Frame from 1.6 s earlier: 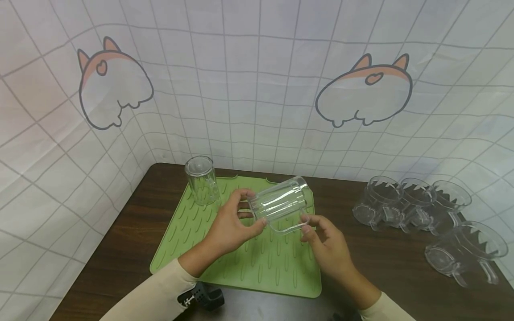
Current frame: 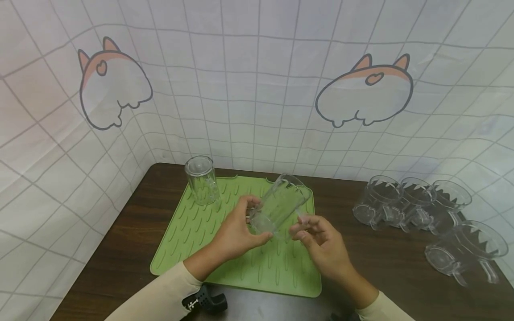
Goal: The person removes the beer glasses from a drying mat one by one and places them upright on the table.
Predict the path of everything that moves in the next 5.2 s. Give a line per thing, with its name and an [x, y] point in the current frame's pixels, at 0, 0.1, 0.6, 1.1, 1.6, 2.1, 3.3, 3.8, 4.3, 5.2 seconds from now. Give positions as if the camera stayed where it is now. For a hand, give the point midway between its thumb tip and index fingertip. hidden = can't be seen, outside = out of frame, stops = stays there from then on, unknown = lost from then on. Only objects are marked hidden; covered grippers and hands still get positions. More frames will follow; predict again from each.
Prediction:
clear glass beer mug: [279, 205] [281, 206] [279, 208] [280, 210] [285, 210] [292, 208] [311, 209] [322, 212] [331, 214] [354, 218]
left hand: [265, 215] [266, 216] [267, 218] [269, 218] [265, 219] [250, 223] [215, 237] [208, 241] unknown
right hand: [296, 226] [296, 227] [292, 235] [289, 239] [288, 241] [294, 241] [312, 241] [325, 244] [337, 246] [362, 251]

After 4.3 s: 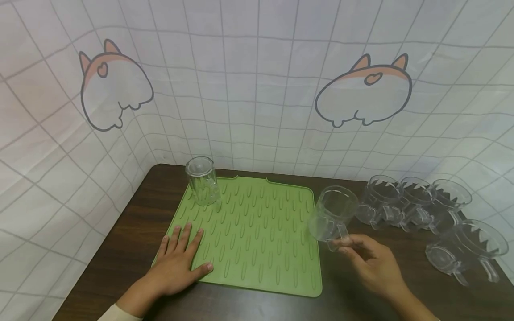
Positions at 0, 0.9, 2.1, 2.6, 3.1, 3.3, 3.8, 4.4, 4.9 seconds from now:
clear glass beer mug: [332, 214] [355, 218] [381, 231] [393, 236] [402, 239] [407, 237] [414, 241] [419, 242] [423, 243]
right hand: [337, 245] [362, 250] [389, 261] [397, 266] [407, 269] [410, 267] [416, 269] [423, 271] [429, 269]

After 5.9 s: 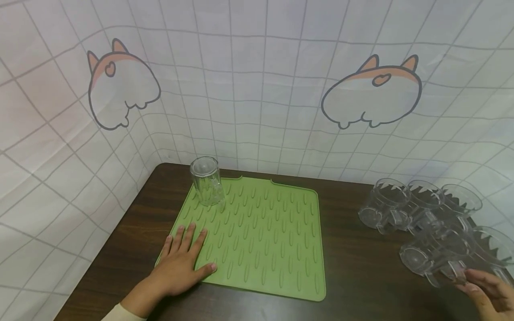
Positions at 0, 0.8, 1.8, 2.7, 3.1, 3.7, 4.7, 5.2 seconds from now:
right hand: [457, 267] [468, 261] [339, 210] [290, 187] [271, 183] [249, 181] [225, 189] [220, 192]

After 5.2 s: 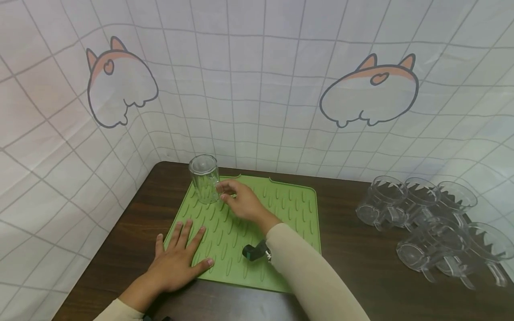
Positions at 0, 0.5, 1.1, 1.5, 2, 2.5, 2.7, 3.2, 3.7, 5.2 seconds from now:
clear glass beer mug: [206, 179] [209, 180] [212, 183] [212, 184] [216, 185] [228, 184] [232, 186] [248, 187] [267, 191] [301, 215]
right hand: [219, 190] [220, 193] [222, 195] [220, 196] [224, 198] [236, 200] [240, 202] [256, 207] [275, 212] [310, 239]

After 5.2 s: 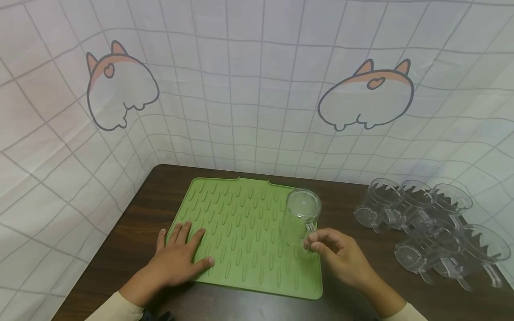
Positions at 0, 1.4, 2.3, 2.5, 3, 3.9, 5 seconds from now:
clear glass beer mug: [300, 218] [292, 217] [287, 217] [286, 217] [282, 218] [283, 221] [282, 206]
left hand: [211, 239] [248, 217] [274, 207] [277, 206] [280, 211] [276, 213] [265, 204]
right hand: [308, 241] [297, 241] [291, 243] [291, 244] [287, 245] [286, 249] [304, 226]

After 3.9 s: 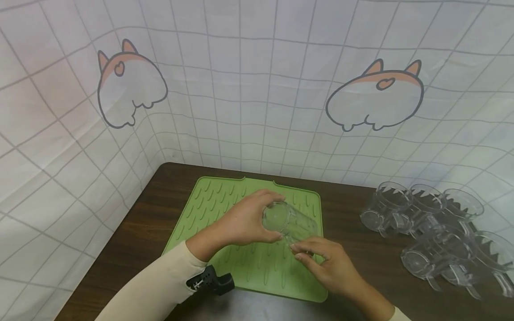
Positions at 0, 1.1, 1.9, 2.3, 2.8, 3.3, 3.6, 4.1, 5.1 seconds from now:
clear glass beer mug: [289, 222] [288, 207] [289, 201] [290, 201] [294, 204] [295, 207] [297, 208] [299, 209] [300, 210]
left hand: [282, 214] [271, 205] [269, 201] [269, 204] [269, 210] [272, 215] [274, 217] [277, 221] [281, 225]
right hand: [292, 250] [310, 228] [305, 231] [305, 228] [308, 226] [308, 226] [308, 227] [307, 229] [296, 242]

